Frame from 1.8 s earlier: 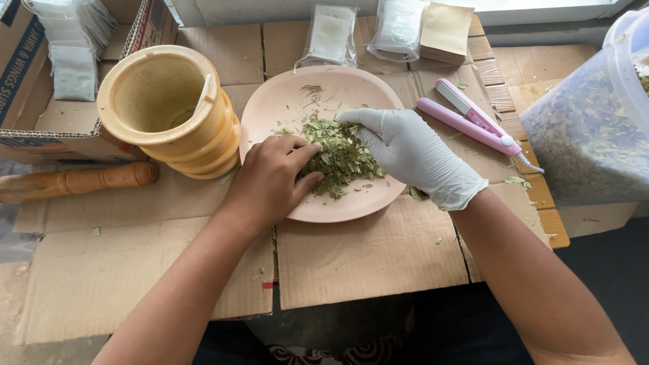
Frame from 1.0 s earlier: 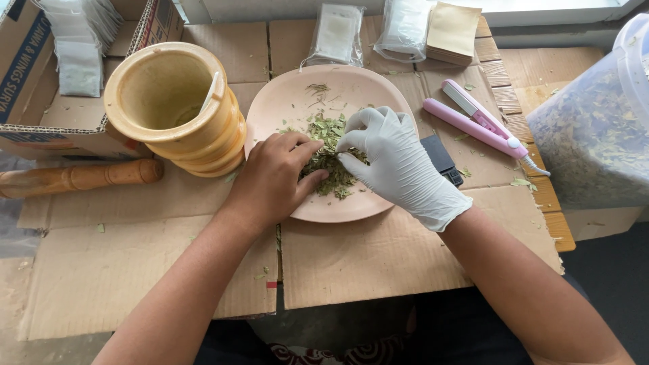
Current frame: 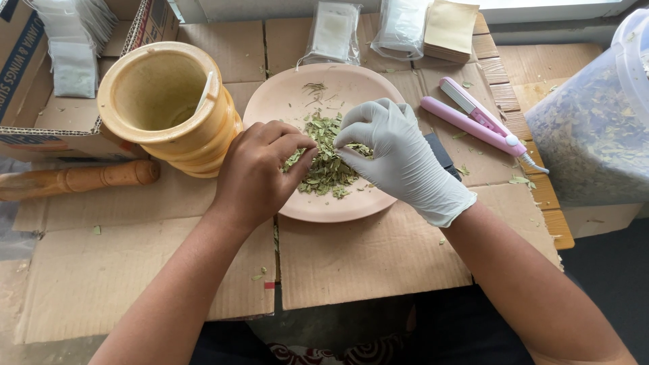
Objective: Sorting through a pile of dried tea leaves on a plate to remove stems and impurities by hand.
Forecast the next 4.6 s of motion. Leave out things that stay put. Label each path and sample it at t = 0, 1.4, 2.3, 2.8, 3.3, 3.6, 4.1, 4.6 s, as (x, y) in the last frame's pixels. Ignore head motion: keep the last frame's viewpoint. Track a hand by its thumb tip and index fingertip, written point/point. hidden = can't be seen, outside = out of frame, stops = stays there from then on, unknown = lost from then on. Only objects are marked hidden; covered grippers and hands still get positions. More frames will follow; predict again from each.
left hand: (313, 150)/(313, 147) (282, 151)/(295, 143) (292, 155)/(292, 144) (282, 166)/(288, 141) (307, 172)/(310, 152) (294, 152)/(297, 135) (296, 144)/(293, 135) (314, 165)/(312, 138)
right hand: (337, 152)/(336, 148) (341, 147)/(334, 139) (357, 137)/(345, 124) (368, 159)/(347, 119) (338, 167)/(325, 146) (346, 140)/(335, 123) (351, 139)/(341, 120) (340, 151)/(327, 136)

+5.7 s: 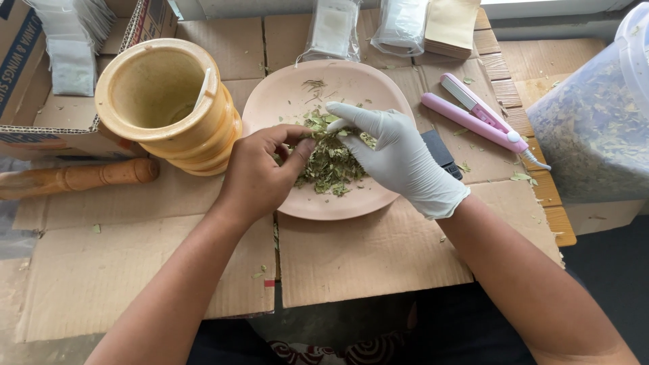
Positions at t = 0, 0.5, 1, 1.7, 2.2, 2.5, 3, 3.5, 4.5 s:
pile of dried green tea leaves: (328, 155) (323, 155) (326, 153) (334, 150) (328, 150) (329, 150) (332, 148) (334, 147) (328, 140)
left hand: (309, 142)/(315, 137) (302, 139)/(310, 139) (302, 146)/(306, 125) (299, 145)/(304, 134) (294, 148)/(302, 126) (304, 158)/(311, 135) (312, 162)/(316, 145) (313, 163)/(315, 146) (339, 160)/(346, 154)
right hand: (339, 140)/(323, 102) (334, 149)/(320, 122) (353, 162)/(334, 127) (362, 122)/(345, 110) (357, 138)/(345, 123) (361, 156)/(348, 144) (364, 161)/(358, 158) (363, 173)/(370, 174) (347, 163)/(347, 166)

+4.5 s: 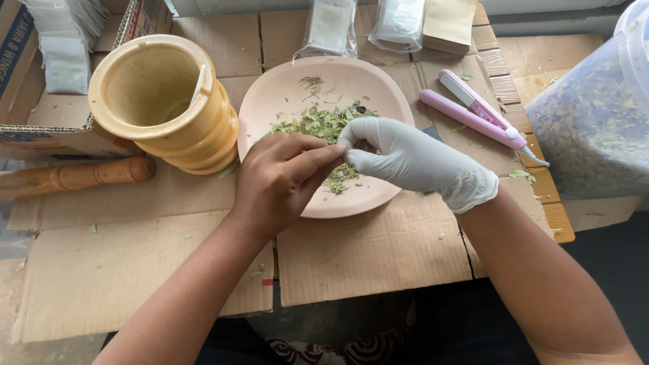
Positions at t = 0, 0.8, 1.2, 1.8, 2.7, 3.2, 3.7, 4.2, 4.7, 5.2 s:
pile of dried green tea leaves: (327, 137) (333, 143) (330, 149) (330, 149) (330, 149) (330, 149) (330, 149) (330, 149) (337, 144) (323, 155)
left hand: (338, 157)/(344, 150) (323, 149)/(325, 146) (323, 150)/(325, 147) (328, 147)/(324, 146) (330, 148)/(326, 146) (322, 142)/(320, 143) (321, 143)/(318, 143) (310, 139)/(313, 127) (311, 147)/(312, 127) (311, 152)/(305, 130)
right hand: (345, 160)/(345, 163) (360, 167)/(359, 165) (357, 162)/(356, 160) (340, 148)/(330, 121) (337, 145)/(320, 116) (342, 149)/(323, 115) (330, 138)/(321, 138) (327, 92)/(328, 101) (367, 92)/(358, 89) (324, 139)/(300, 125)

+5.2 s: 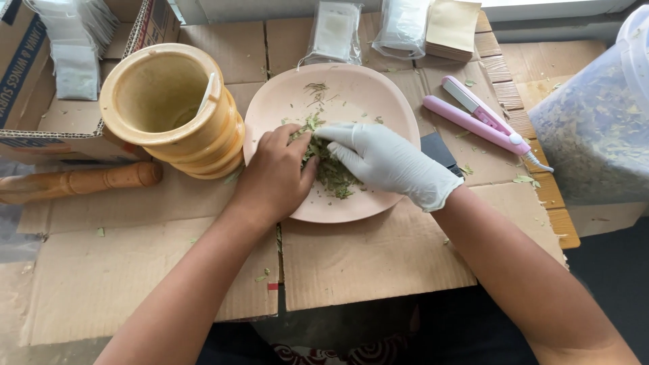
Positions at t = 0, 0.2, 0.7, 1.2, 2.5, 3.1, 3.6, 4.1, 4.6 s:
pile of dried green tea leaves: (329, 160) (343, 161) (343, 160) (338, 163) (343, 161) (335, 166) stops
left hand: (316, 157)/(310, 136) (327, 157)/(327, 134) (327, 169)/(333, 154) (322, 166)/(327, 152) (331, 168)/(325, 153) (332, 156)/(332, 147) (333, 153)/(332, 142) (331, 158)/(326, 155) (328, 152)/(326, 148)
right hand: (329, 145)/(305, 131) (354, 134)/(331, 121) (352, 141)/(344, 132) (341, 145)/(338, 137) (354, 144)/(351, 136) (346, 144)/(341, 152) (343, 144)/(343, 156) (343, 147)/(358, 156) (338, 151)/(329, 145)

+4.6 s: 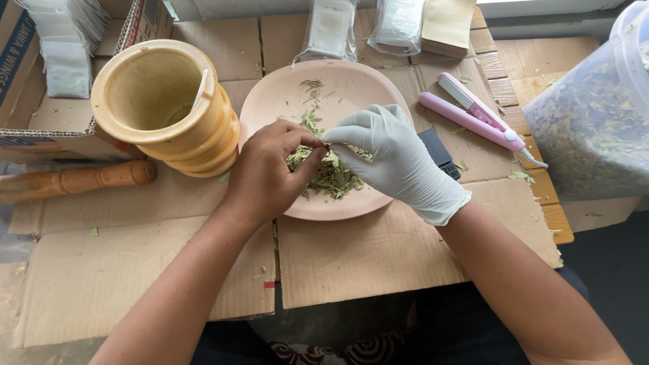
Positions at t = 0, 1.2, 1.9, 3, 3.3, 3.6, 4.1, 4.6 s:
left hand: (323, 149)/(321, 145) (317, 143)/(318, 144) (310, 159)/(308, 142) (318, 172)/(319, 151) (336, 169)/(335, 150) (333, 165)/(337, 158) (333, 159)/(327, 163) (329, 159)/(324, 153)
right hand: (333, 148)/(324, 143) (327, 145)/(321, 141) (322, 81)/(321, 80) (356, 173)/(356, 171) (354, 166)/(352, 165) (348, 168)/(347, 167) (346, 169)/(344, 169) (346, 161)/(341, 151)

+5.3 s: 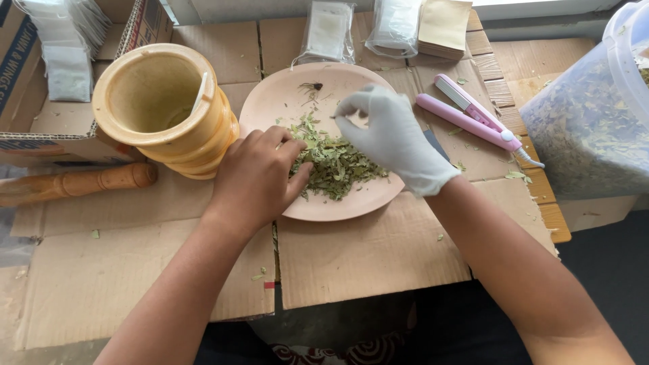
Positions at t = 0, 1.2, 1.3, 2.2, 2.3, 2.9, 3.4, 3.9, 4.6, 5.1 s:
pile of dried green tea leaves: (333, 162) (326, 159) (325, 159) (326, 161) (327, 160) (321, 159) stops
left hand: (311, 165)/(301, 148) (283, 187)/(280, 162) (286, 185)/(284, 167) (313, 174)/(313, 144) (319, 173)/(319, 145) (312, 165)/(316, 162) (321, 165)/(315, 161) (321, 166)/(323, 164) (314, 185)/(312, 150) (312, 180)/(314, 155)
right hand: (338, 120)/(335, 119) (371, 160)/(358, 144) (364, 154)/(354, 137) (347, 155)/(341, 150) (345, 157)/(340, 150) (337, 172)/(331, 158) (339, 159)/(328, 142) (339, 159)/(330, 155) (345, 178)/(331, 156) (342, 170)/(330, 162)

